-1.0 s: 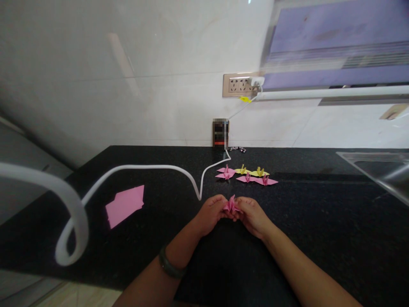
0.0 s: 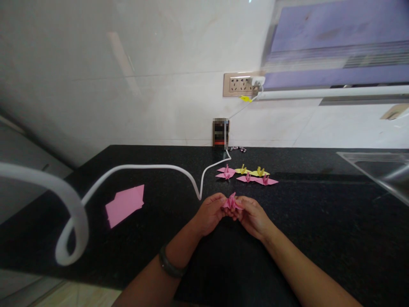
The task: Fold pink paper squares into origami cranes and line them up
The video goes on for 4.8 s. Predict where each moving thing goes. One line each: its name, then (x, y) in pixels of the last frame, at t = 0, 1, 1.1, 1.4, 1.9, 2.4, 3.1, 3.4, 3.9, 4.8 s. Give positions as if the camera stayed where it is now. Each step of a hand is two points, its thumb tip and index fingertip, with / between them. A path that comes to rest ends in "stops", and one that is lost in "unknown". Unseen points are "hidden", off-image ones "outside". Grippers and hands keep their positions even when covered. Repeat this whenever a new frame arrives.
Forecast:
pink origami crane: (232, 203) (233, 204) (233, 203) (232, 204) (231, 200) (235, 211) (238, 205) (238, 203) (235, 204) (233, 196)
left hand: (226, 199)/(229, 206) (227, 200)/(228, 207) (228, 200)/(230, 207) (228, 201)/(229, 208) (227, 200)/(229, 207) (228, 209)/(230, 214) (231, 208)/(231, 220) (231, 207)/(230, 218) (228, 204)/(230, 212) (221, 195)/(218, 202)
right hand: (237, 202)/(239, 210) (237, 203)/(241, 212) (238, 201)/(242, 211) (235, 200)/(236, 211) (235, 201)/(232, 209) (237, 206)/(234, 216) (237, 206)/(233, 205) (237, 205)/(234, 201) (236, 204)/(234, 211) (243, 195)/(244, 206)

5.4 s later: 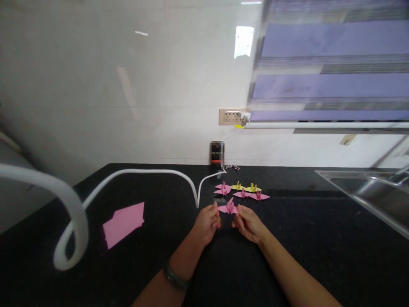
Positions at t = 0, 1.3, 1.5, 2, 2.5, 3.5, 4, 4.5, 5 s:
pink origami crane: (229, 207) (228, 232) (222, 233) (225, 242) (225, 245) (225, 245) (225, 243) stops
left hand: (216, 202)/(218, 214) (226, 231)/(225, 223) (225, 228)/(223, 224) (229, 238)/(227, 232) (231, 238)/(231, 235) (231, 236)/(231, 232) (232, 235)/(231, 233) (230, 232)/(229, 225) (230, 238)/(227, 225)
right hand: (239, 206)/(239, 215) (235, 227)/(234, 232) (237, 226)/(234, 218) (234, 235)/(230, 231) (234, 237)/(231, 234) (233, 239)/(232, 236) (234, 240)/(233, 238) (231, 236)/(230, 235) (234, 236)/(233, 238)

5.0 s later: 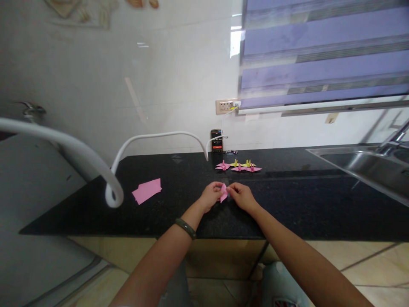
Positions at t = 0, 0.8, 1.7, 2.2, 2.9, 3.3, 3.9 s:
pink origami crane: (224, 194) (222, 196) (235, 177) (245, 171) (242, 174) stops
left hand: (227, 192)/(225, 186) (223, 194)/(226, 187) (219, 188)/(219, 186) (197, 213)/(197, 200) unknown
right hand: (230, 190)/(229, 193) (235, 192)/(231, 191) (239, 173)/(241, 178) (247, 166)/(250, 168) (241, 166)/(247, 169) (232, 174)/(236, 177) (227, 188)/(231, 193)

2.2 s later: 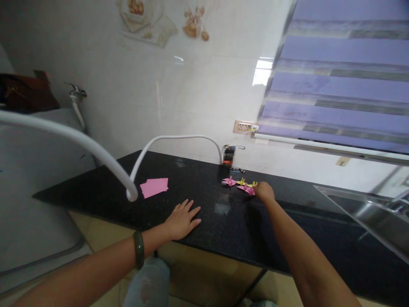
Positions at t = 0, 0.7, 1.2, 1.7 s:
right hand: (253, 187)/(256, 190) (248, 185)/(253, 189) (239, 190)/(241, 194) (231, 203)/(233, 209)

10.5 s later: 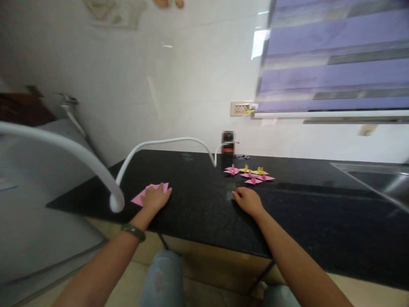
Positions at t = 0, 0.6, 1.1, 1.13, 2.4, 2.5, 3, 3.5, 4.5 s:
pink paper square: (142, 199) (139, 198) (139, 197) (139, 197) (119, 206) (116, 207) (99, 222) hidden hidden
left hand: (169, 189)/(163, 186) (166, 191)/(163, 195) (165, 189)/(160, 195) (165, 189)/(160, 195) (161, 193)/(149, 179) (164, 193)/(154, 180) (159, 205)/(144, 188) (162, 206)/(149, 185) (166, 200)/(156, 181)
right hand: (233, 193)/(236, 198) (230, 194)/(233, 199) (170, 183)/(172, 191) (168, 183)/(170, 191) (165, 182)/(165, 186) (166, 182)/(165, 185) (167, 182)/(165, 184) (167, 181)/(166, 183) (171, 181)/(174, 184)

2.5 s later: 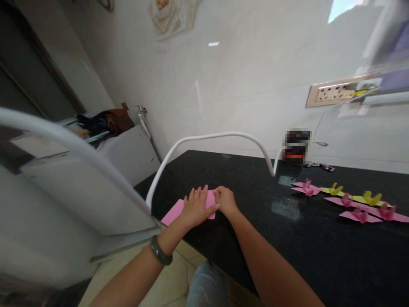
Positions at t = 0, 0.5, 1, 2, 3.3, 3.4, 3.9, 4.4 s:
pink paper square: (206, 204) (206, 202) (207, 202) (213, 198) (260, 211) (270, 217) (282, 212) (291, 200)
pink paper square: (173, 214) (159, 228) hidden hidden hidden hidden hidden hidden
left hand: (216, 205)/(206, 187) (211, 220)/(195, 194) (215, 222)/(201, 192) (218, 214)/(207, 188) (221, 214)/(208, 189) (222, 211)/(211, 190) (271, 198)/(281, 206) (280, 199)/(285, 193)
right hand: (217, 190)/(215, 194) (219, 191)/(215, 192) (219, 190)/(217, 191) (223, 190)/(225, 193) (274, 220)/(273, 221) (285, 228)/(284, 228) (309, 228)/(299, 226) (321, 210)/(312, 208)

